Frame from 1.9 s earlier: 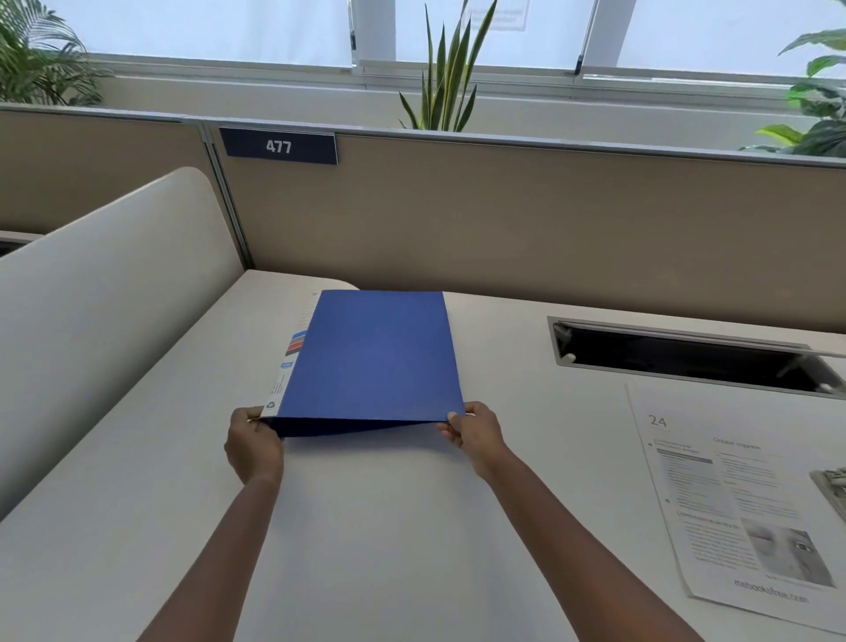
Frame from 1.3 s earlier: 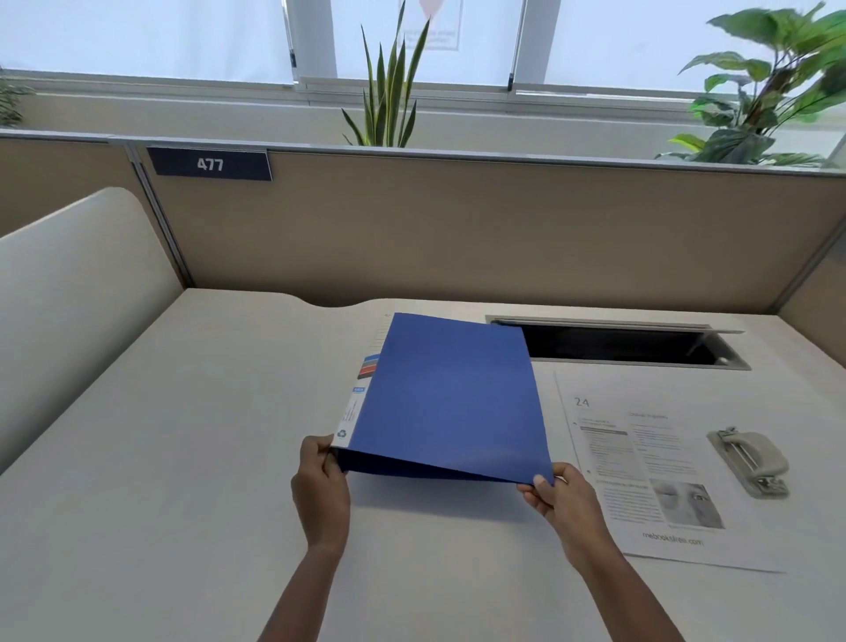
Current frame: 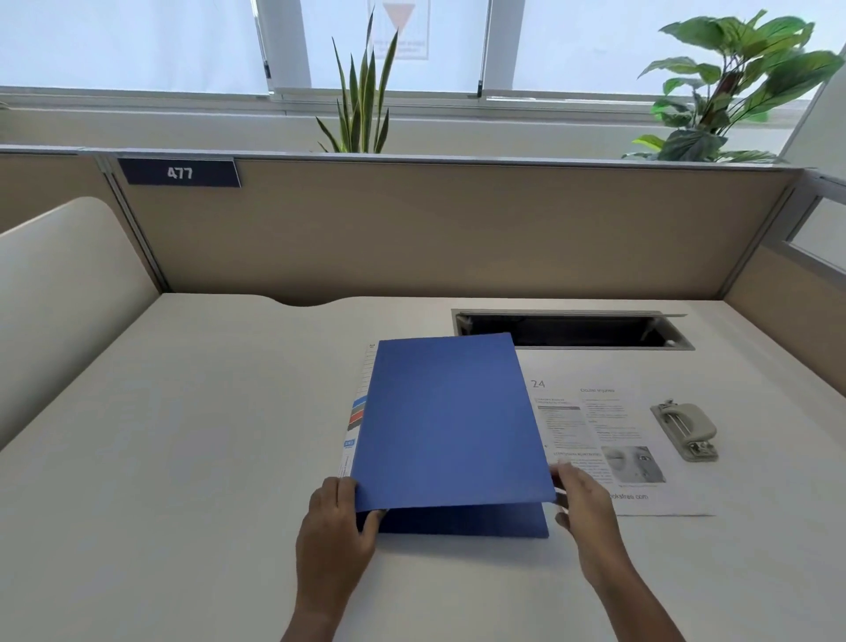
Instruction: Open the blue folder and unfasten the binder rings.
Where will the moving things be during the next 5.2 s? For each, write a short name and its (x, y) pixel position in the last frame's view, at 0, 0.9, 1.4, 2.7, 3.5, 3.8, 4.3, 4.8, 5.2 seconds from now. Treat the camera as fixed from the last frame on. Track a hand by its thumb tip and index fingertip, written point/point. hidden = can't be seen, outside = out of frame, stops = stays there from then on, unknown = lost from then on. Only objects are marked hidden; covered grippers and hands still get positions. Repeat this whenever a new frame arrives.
blue ring binder folder: (447, 430) (345, 448) (350, 439) (347, 439) (343, 441) (343, 439) (343, 440) (346, 428) (343, 430)
left hand: (384, 522)/(362, 499) (274, 508)/(307, 557) (349, 448)/(351, 468) (375, 505)/(359, 442) (374, 505)/(358, 439) (373, 506)/(341, 446) (363, 463)/(354, 442) (362, 443)/(361, 452) (364, 448)/(368, 455)
right hand: (558, 463)/(538, 478) (436, 533)/(447, 473) (439, 532)/(449, 478) (379, 439)/(388, 431) (360, 422)/(363, 426) (369, 421)/(367, 428) (371, 435)/(371, 432) (382, 445)/(385, 447) (386, 448)/(386, 447)

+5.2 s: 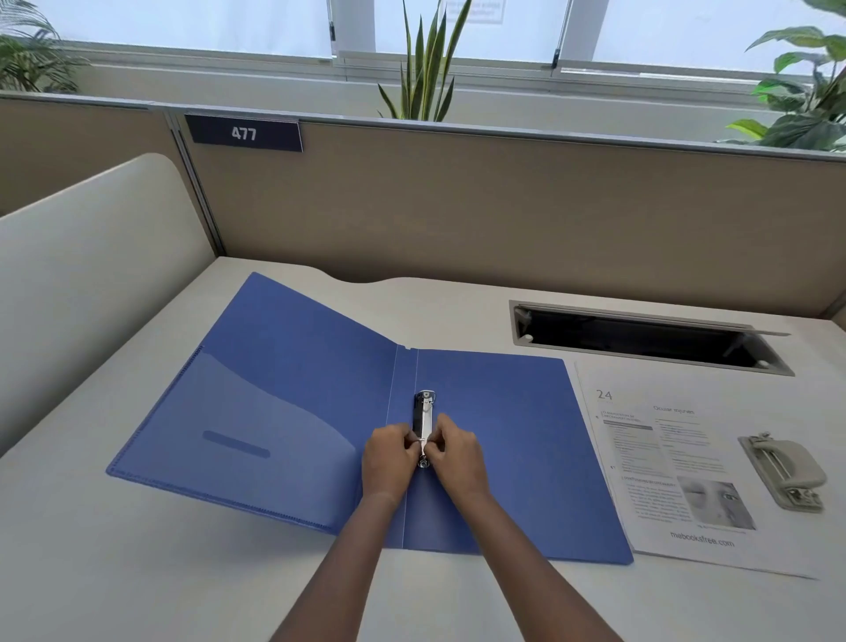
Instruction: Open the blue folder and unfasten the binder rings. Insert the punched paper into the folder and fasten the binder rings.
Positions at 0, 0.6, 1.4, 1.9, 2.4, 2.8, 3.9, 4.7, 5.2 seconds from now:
stack of punched printed papers: (687, 463) (687, 463) (687, 463) (677, 464) (677, 466) (685, 453) (601, 397) (592, 388) (589, 386)
left hand: (412, 444)/(416, 452) (415, 446)/(416, 452) (513, 459)/(524, 413) (614, 532)/(621, 495) (604, 528)/(609, 502) (603, 519)/(610, 508) (537, 382)/(529, 373) (505, 395)/(509, 380) (490, 383)/(482, 366)
right hand: (435, 446)/(438, 448) (435, 451)/(441, 451) (627, 468)/(614, 460) (736, 527)/(792, 538) (733, 511)/(766, 524) (769, 498)/(762, 481) (633, 445)/(648, 415) (664, 416)/(662, 414) (683, 417)/(662, 419)

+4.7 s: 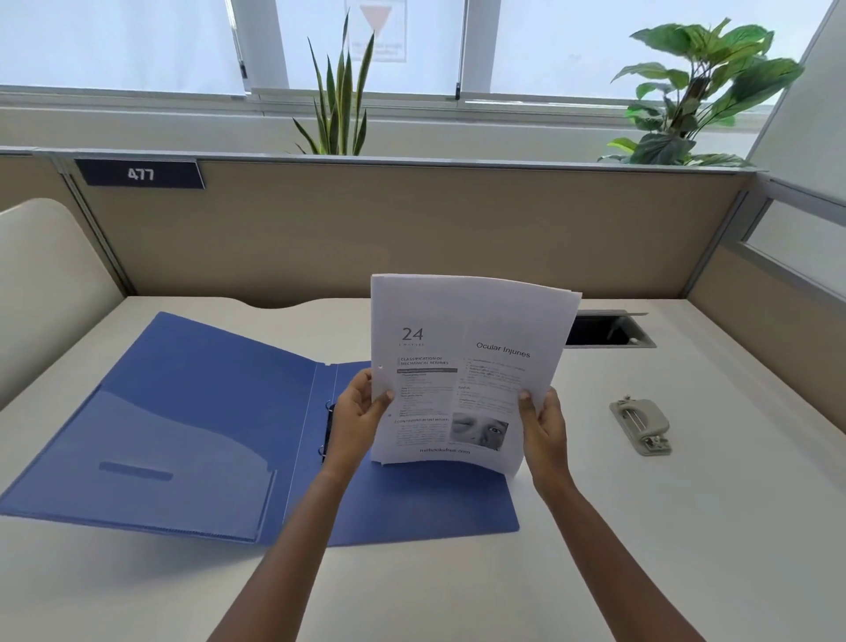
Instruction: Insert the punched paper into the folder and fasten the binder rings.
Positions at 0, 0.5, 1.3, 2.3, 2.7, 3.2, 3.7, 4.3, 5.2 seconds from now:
stack of punched printed papers: (463, 373) (458, 371) (457, 366) (454, 368) (451, 369) (444, 376) (402, 416) stops
left hand: (392, 390)/(394, 376) (377, 381)/(369, 366) (379, 368)/(375, 354) (365, 355)/(362, 356) (366, 364)/(372, 361) (313, 368)/(323, 364) (329, 393)/(334, 399) (338, 398)/(339, 399) (342, 434)/(323, 409)
right hand: (522, 389)/(519, 387) (534, 387)/(516, 391) (529, 386)/(513, 390) (512, 390)/(512, 385) (503, 403)/(504, 394) (504, 390)/(498, 389) (459, 416)/(461, 423) (453, 402)/(449, 407) (454, 405)/(449, 408)

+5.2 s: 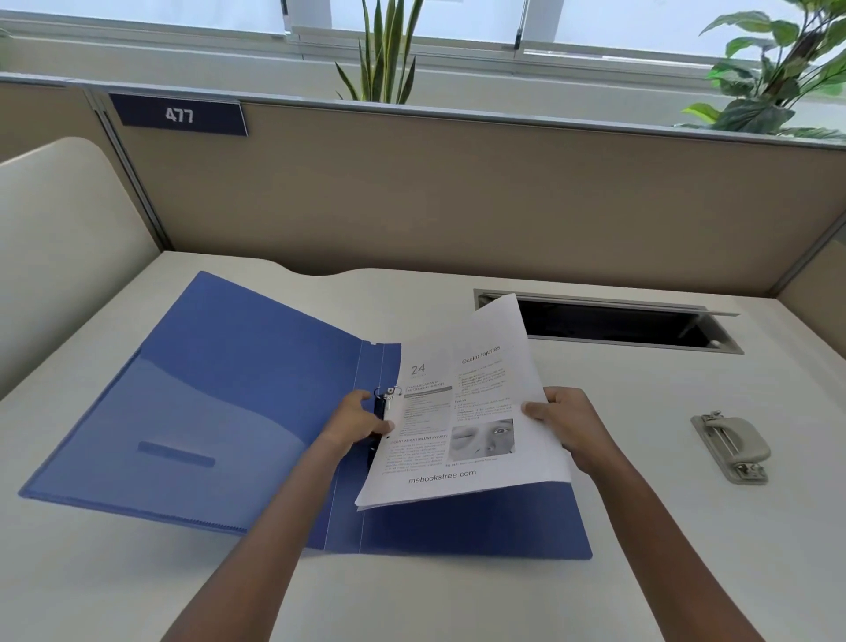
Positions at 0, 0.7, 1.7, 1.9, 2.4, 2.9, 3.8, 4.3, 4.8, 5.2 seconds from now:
blue ring binder folder: (324, 417) (324, 417) (324, 417) (324, 417) (324, 417) (324, 417) (351, 433) (365, 438) (385, 442) (395, 443)
stack of punched printed papers: (465, 410) (460, 408) (450, 391) (449, 390) (457, 395) (468, 412) (469, 442) (491, 437) (521, 460) (521, 460)
left hand: (393, 425)/(371, 393) (388, 439)/(382, 438) (389, 439)/(386, 444) (388, 442)/(388, 444) (392, 444)/(390, 452) (398, 441)/(389, 453) (372, 442)/(374, 430) (391, 451)/(395, 448) (408, 457)/(418, 460) (415, 462)/(431, 464)
right hand: (526, 410)/(518, 411) (520, 399)/(517, 403) (505, 367)/(494, 367) (502, 365)/(489, 362) (514, 375)/(511, 377) (529, 396)/(527, 394) (522, 463)/(547, 446) (439, 442)/(428, 434) (440, 451)/(437, 460) (446, 462)/(446, 464)

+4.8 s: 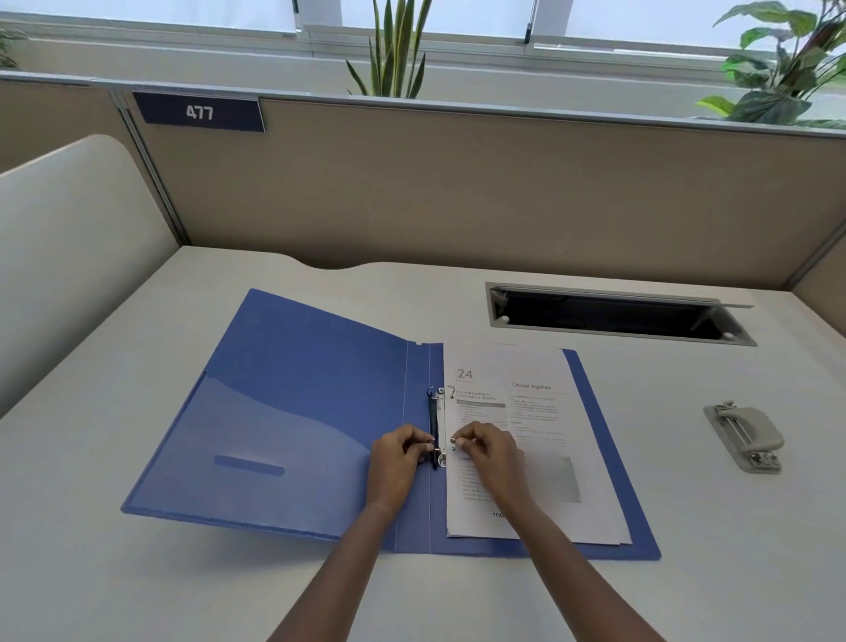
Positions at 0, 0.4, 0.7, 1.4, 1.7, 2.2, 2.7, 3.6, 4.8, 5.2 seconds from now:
blue ring binder folder: (403, 426) (413, 428) (416, 428) (420, 423) (417, 425) (420, 426) (419, 432) stops
left hand: (423, 444)/(433, 446) (430, 449)/(446, 450) (434, 449)/(452, 452) (455, 434)/(438, 444) (450, 430)/(444, 440) (454, 427)/(451, 417) (463, 425)/(471, 418) (455, 447)/(457, 461) (444, 448)/(454, 444) (436, 450)/(451, 448)
right hand: (454, 438)/(452, 446) (461, 449)/(461, 451) (462, 448)/(461, 452) (469, 455)/(467, 444) (471, 454)/(467, 444) (471, 454)/(468, 446) (476, 455)/(480, 445) (457, 463)/(473, 443) (469, 456)/(473, 455) (464, 457)/(467, 442)

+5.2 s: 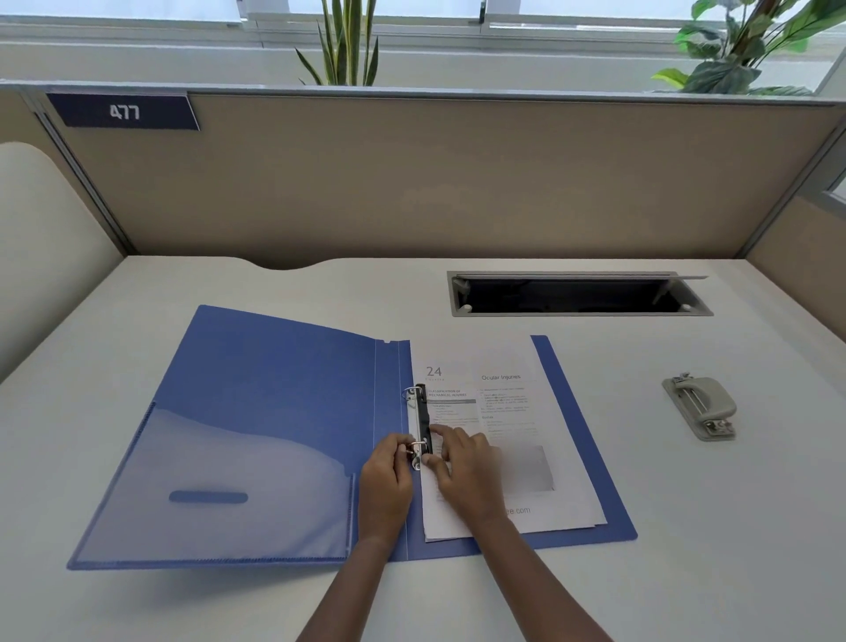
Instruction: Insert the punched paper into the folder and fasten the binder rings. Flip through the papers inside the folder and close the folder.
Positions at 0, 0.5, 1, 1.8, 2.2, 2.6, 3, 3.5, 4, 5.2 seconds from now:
blue ring binder folder: (374, 437) (370, 439) (369, 437) (369, 441) (371, 445) (368, 447) (367, 448) (367, 450) (353, 464) (353, 464)
stack of punched printed papers: (492, 432) (492, 432) (492, 432) (492, 432) (492, 432) (494, 441) (494, 441) (494, 446) (478, 453) (504, 444)
left hand: (397, 447)/(412, 444) (395, 458)/(414, 452) (396, 461)/(414, 455) (407, 450)/(414, 449) (410, 476)/(402, 437) (420, 519)/(420, 495) (418, 522)/(419, 508) (413, 492)/(412, 456) (387, 421)/(389, 446) (456, 436)/(464, 428)
right hand: (426, 452)/(430, 437) (425, 450)/(429, 428) (426, 448)/(433, 427) (433, 464)/(436, 447) (511, 487)/(534, 469) (540, 504)/(602, 500) (540, 503)/(609, 489) (565, 494)/(570, 479) (378, 513)/(375, 507) (614, 455)/(580, 468)

